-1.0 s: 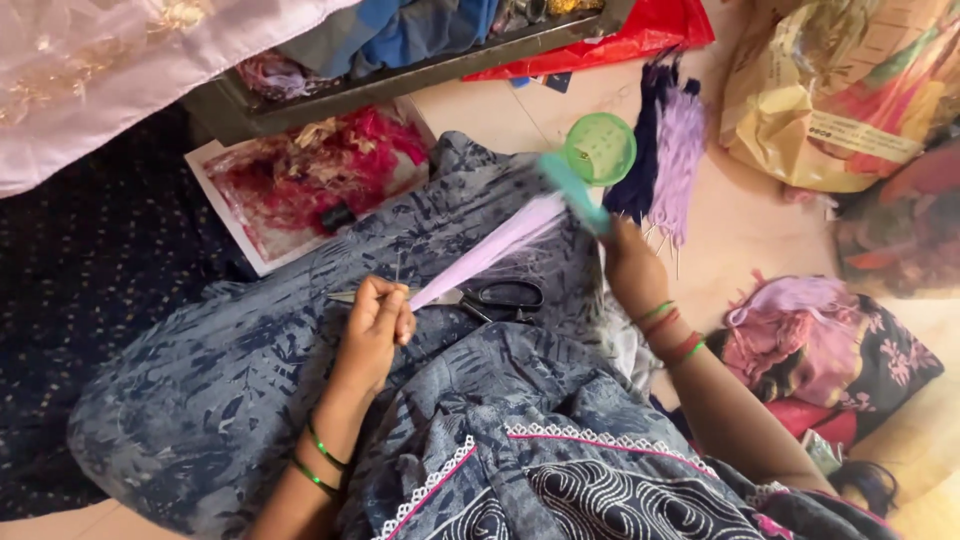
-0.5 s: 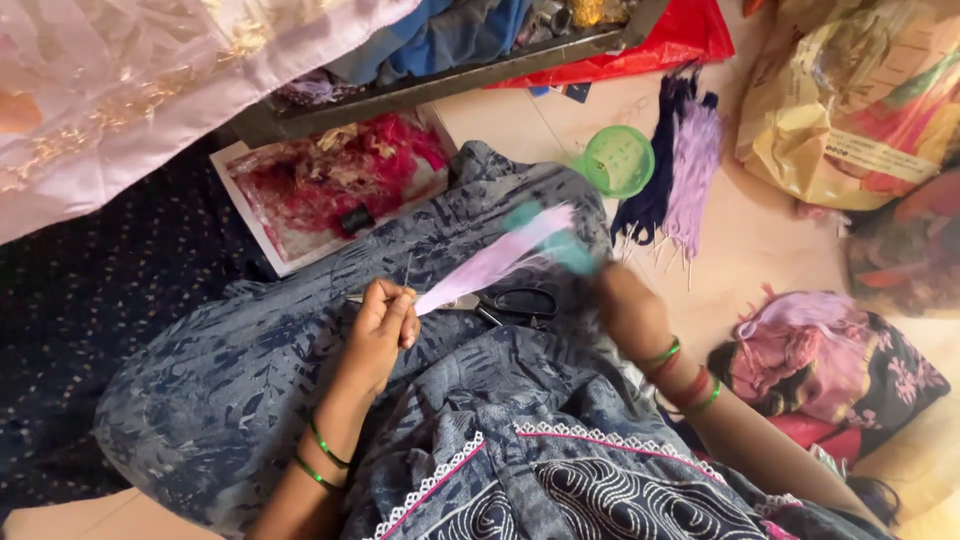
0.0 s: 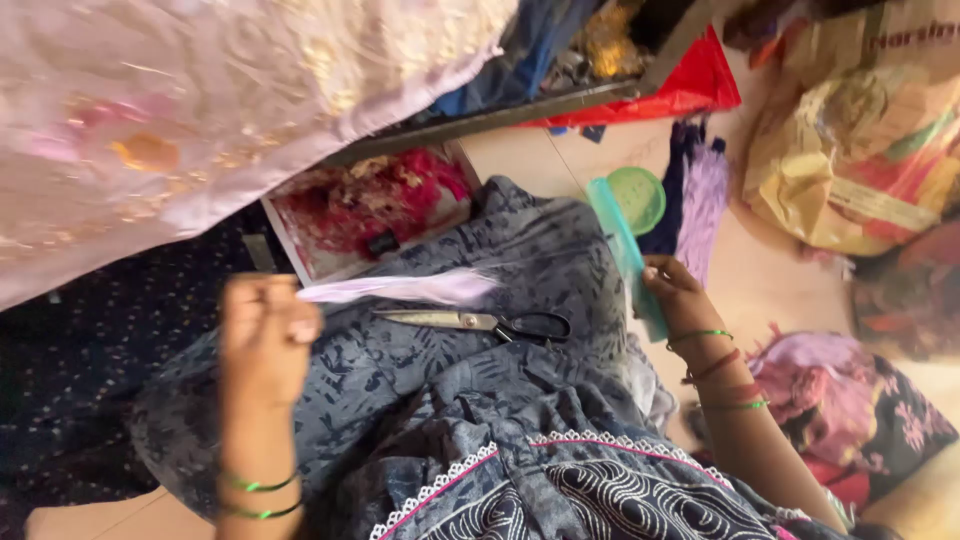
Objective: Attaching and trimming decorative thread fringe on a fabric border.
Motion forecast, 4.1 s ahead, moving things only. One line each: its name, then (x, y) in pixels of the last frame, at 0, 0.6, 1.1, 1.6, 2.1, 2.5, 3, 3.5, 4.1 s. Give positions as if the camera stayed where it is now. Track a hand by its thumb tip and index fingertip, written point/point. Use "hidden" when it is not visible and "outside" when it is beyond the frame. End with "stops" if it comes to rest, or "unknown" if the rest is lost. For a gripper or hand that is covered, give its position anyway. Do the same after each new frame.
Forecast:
turquoise plastic comb: (626, 258) (548, 308) (545, 313) stops
lilac thread bundle: (402, 288) outside (392, 341) (417, 275) (597, 152) (523, 193) (520, 181) (503, 186) (472, 205)
pink embroidered fabric: (202, 112) (202, 112) (202, 112) (202, 112) (148, 83) (167, 87) (172, 88) (156, 93) (145, 92)
left hand: (277, 285)/(283, 284) (42, 422)/(45, 425) (350, 332)/(338, 327) (427, 302)/(412, 317) (432, 189)/(405, 137) (494, 142)/(502, 146) (506, 166)/(512, 153) (489, 168)/(516, 169) (481, 151)/(496, 149)
right hand: (647, 272)/(637, 267) (565, 278)/(558, 268) (377, 321)/(362, 301) (484, 155)/(479, 157) (619, 130)/(603, 105) (542, 150)/(529, 130) (557, 156)/(530, 147) (501, 178)/(517, 153) (499, 160)/(498, 149)

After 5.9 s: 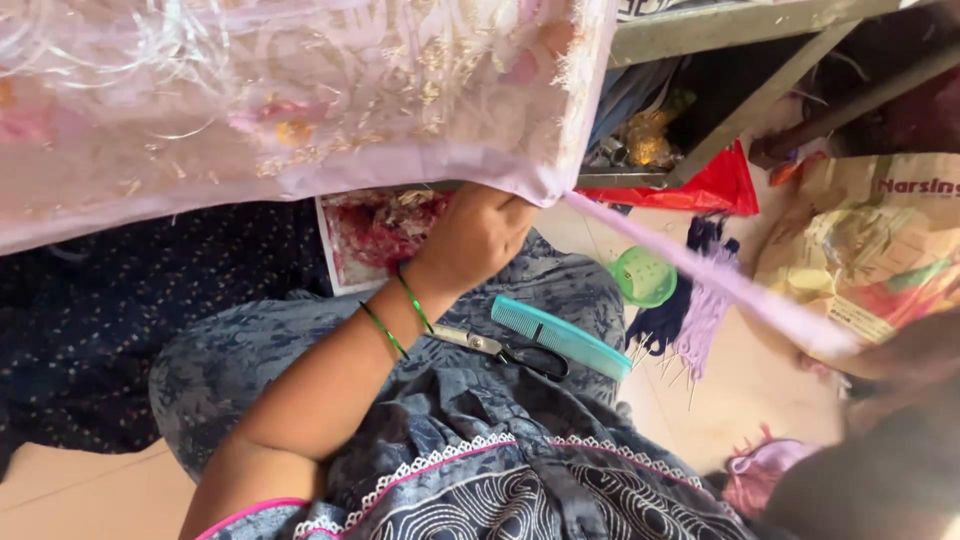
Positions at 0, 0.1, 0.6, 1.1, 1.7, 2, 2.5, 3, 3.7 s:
turquoise plastic comb: (561, 337) (561, 337) (561, 337) (561, 337) (550, 342) (618, 290) (668, 325) (647, 234) (644, 247)
lilac thread bundle: (705, 273) (614, 290) (534, 203) (531, 227) (526, 206) (517, 233) (507, 232) (525, 231) (532, 224)
pink embroidered fabric: (307, 98) (308, 98) (279, 71) (256, 43) (255, 39) (302, 89) (310, 92) (297, 87) (300, 89)
left hand: (533, 218)/(552, 195) (535, 213)/(549, 191) (531, 203)/(548, 204) (540, 189)/(547, 194) (548, 181)/(543, 172) (549, 191)/(537, 183) (552, 178)/(564, 176) (554, 175)/(563, 192) (559, 182)/(558, 197)
right hand: outside/(920, 398) (787, 397)/(741, 398) (565, 195)/(548, 189) (550, 202)/(529, 212) (575, 362)/(579, 337) (627, 320)/(628, 320) (684, 328)/(670, 295) (622, 254)/(589, 226) (602, 254)/(581, 253)

